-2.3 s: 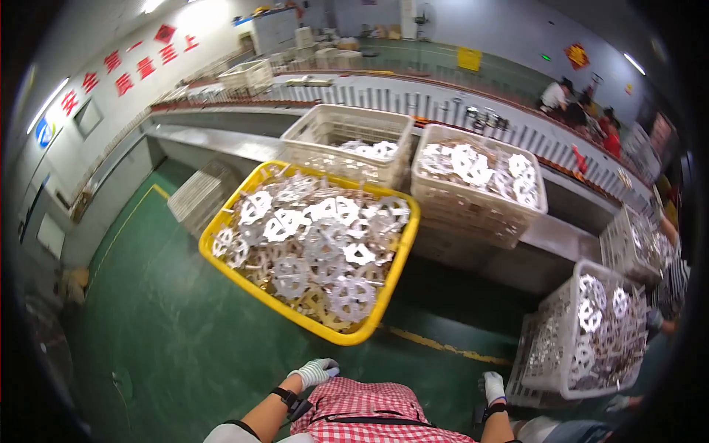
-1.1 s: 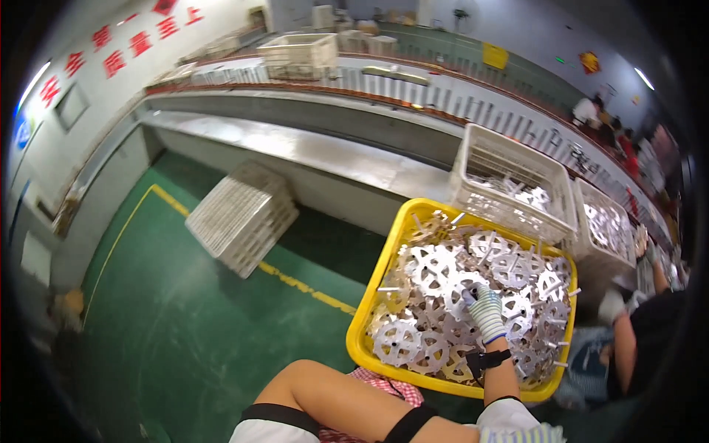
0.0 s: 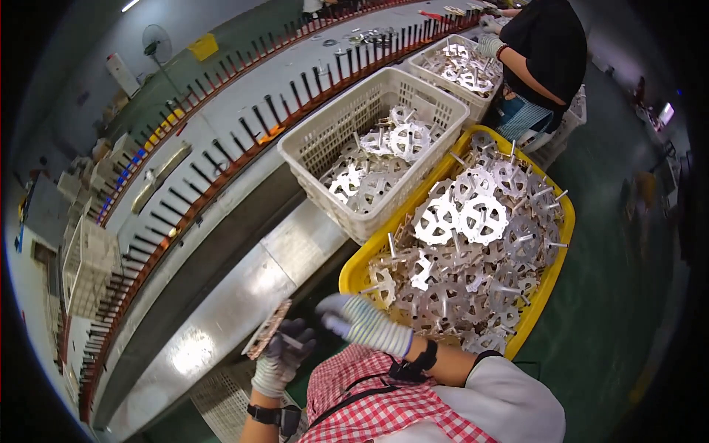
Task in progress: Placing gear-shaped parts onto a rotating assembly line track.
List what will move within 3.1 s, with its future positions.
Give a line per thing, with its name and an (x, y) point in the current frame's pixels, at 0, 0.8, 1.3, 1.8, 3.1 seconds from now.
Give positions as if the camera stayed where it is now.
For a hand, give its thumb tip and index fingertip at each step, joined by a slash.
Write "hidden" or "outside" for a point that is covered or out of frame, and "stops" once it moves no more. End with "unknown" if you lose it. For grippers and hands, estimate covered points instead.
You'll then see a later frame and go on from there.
white perforated plastic crate: (374, 150) (374, 150) (374, 150) (372, 180) hidden
gear-shaped metal part with prongs: (269, 329) (332, 198) (321, 223) (248, 320) hidden
gear-shaped metal part with prongs: hidden (470, 240) (469, 248) (486, 169) (326, 226)
left hand: (276, 339)/(287, 323) (356, 198)/(362, 199) (332, 220)/(338, 219) (266, 313)/(273, 313) unknown
right hand: (328, 321)/(325, 307) (470, 270)/(472, 270) (485, 258)/(478, 250) (480, 185)/(482, 176) (328, 250)/(321, 240)

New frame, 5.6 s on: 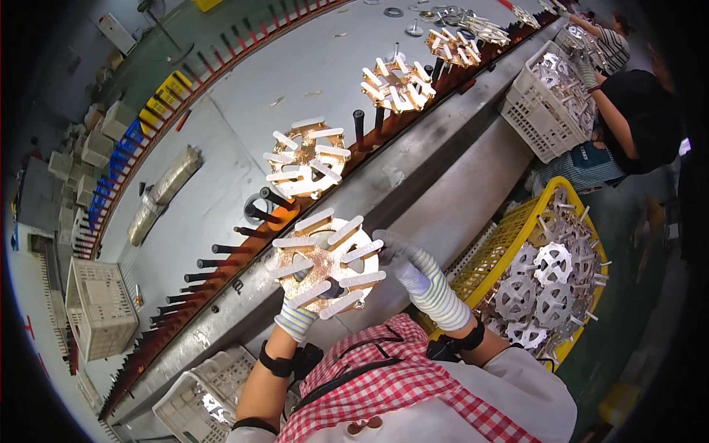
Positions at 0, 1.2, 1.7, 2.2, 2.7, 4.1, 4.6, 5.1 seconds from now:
gear-shaped metal part with prongs: (327, 264) (313, 257) (311, 265) (288, 289) (321, 243) (277, 328) (261, 318) (224, 298)
gear-shaped metal part with prongs: hidden (548, 272) (579, 265) (501, 227) (429, 250) (373, 116) (341, 129) (266, 144)
left hand: (283, 257)/(326, 244) (354, 211)/(361, 194) (332, 229)/(344, 215) (307, 253)/(321, 241) (316, 261)/(325, 238) (293, 327)/(296, 308) (276, 314)/(284, 303) (249, 284)/(257, 275)
right hand: (399, 263)/(379, 237) (531, 253)/(534, 256) (547, 274)/(546, 258) (466, 236)/(490, 211) (453, 246)/(433, 225) (371, 135)/(370, 123) (333, 149)/(333, 135) (301, 158)/(303, 146)

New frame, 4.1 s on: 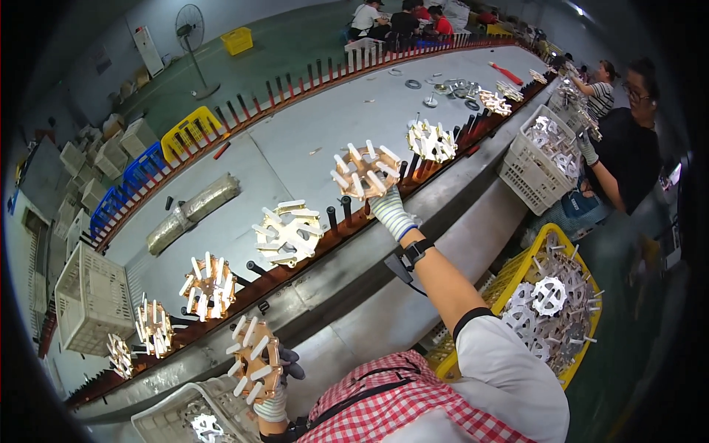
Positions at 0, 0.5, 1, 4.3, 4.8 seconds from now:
gear-shaped metal part with prongs: (255, 359) (251, 340) (242, 305) (252, 258) (252, 258)
gear-shaped metal part with prongs: (367, 169) (336, 183) (264, 190) (121, 353) (121, 353)
gear-shaped metal part with prongs: hidden hidden hidden (492, 310) (435, 306)
left hand: (272, 363)/(278, 348) (256, 346)/(265, 338) (232, 310)/(241, 305) (407, 341)/(415, 311) (388, 321)/(392, 289)
right hand: (365, 190)/(364, 179) (327, 201)/(328, 188) (297, 206)/(299, 195) (424, 331)/(433, 299) (424, 314)/(407, 303)

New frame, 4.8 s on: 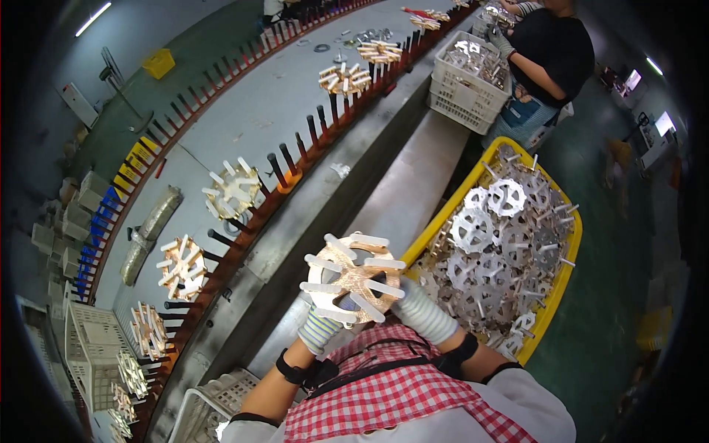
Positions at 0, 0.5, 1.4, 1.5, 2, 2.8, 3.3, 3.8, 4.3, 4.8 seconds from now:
gear-shaped metal part with prongs: (352, 279) (246, 160) (197, 224) (196, 227) (127, 399) stops
gear-shaped metal part with prongs: (472, 230) (472, 230) (460, 225) (464, 225) (394, 273) (360, 314) (309, 227) (243, 176) (197, 218) (207, 253)
gear-shaped metal part with prongs: hidden hidden hidden hidden hidden hidden hidden (462, 271) (418, 289) (447, 244)
left hand: (357, 295)/(355, 262) (260, 190)/(256, 183) (222, 246)/(214, 244) (222, 249)/(215, 248) (369, 316)/(364, 279) (355, 335)/(352, 301) (328, 261)/(322, 231) (254, 194)/(253, 192) (223, 238)/(221, 240) (235, 264)/(222, 271)
right hand: (391, 280)/(374, 272) (462, 260)/(452, 257) (490, 226)/(481, 223) (490, 227)/(476, 223) (380, 303)/(382, 270) (367, 287)/(356, 268) (433, 244)/(426, 231) (465, 263)/(460, 259) (418, 295)/(421, 287) (465, 255)/(455, 246)

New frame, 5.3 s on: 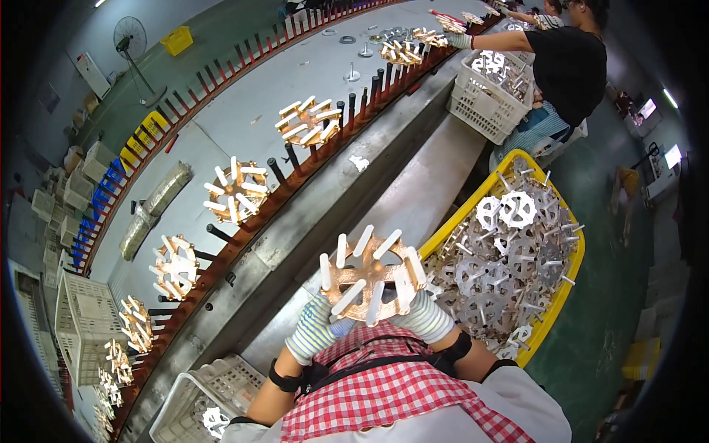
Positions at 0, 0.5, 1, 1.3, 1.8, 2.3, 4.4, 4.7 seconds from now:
gear-shaped metal part with prongs: (371, 275) (344, 276) (287, 219) (293, 166) (191, 176) (179, 227) (131, 311) (131, 311)
gear-shaped metal part with prongs: hidden hidden hidden hidden hidden (541, 244) (381, 280) (346, 293)
left hand: (357, 319)/(351, 288) (357, 295)/(344, 252) (277, 215)/(302, 202) (306, 190)/(299, 175) (227, 196)/(226, 187) (193, 240)/(186, 231) (302, 316)/(296, 298) (341, 336)/(343, 301)
right hand: (369, 313)/(385, 270) (398, 277)/(385, 273) (461, 264)/(470, 250) (504, 283)/(512, 271) (533, 266)/(533, 262) (545, 241)/(551, 239) (376, 306)/(379, 278) (383, 292)/(359, 284)

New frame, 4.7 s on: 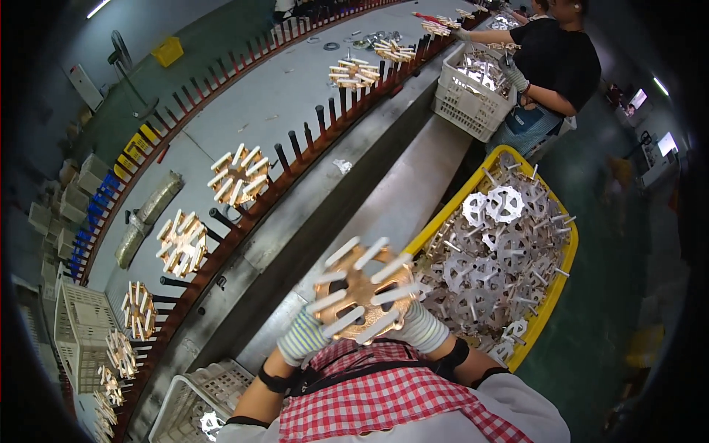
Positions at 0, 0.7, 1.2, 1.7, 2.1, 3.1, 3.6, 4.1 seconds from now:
gear-shaped metal part with prongs: (363, 290) (253, 153) (198, 180) (174, 218) (172, 247) stops
gear-shaped metal part with prongs: hidden hidden hidden (465, 300) (465, 270) (345, 273) (337, 286) (239, 174)
left hand: (351, 337)/(350, 301) (273, 167)/(262, 154) (202, 198)/(193, 187) (188, 237)/(179, 230) (196, 253)/(185, 255) (337, 279)/(355, 255) (343, 320)/(335, 273) (223, 180)/(232, 151)
right hand: (390, 291)/(365, 284) (446, 284)/(434, 280) (494, 271)/(495, 268) (461, 310)/(469, 305) (479, 283)/(474, 271) (400, 269)/(392, 262) (377, 285)/(380, 249) (454, 268)/(458, 250)

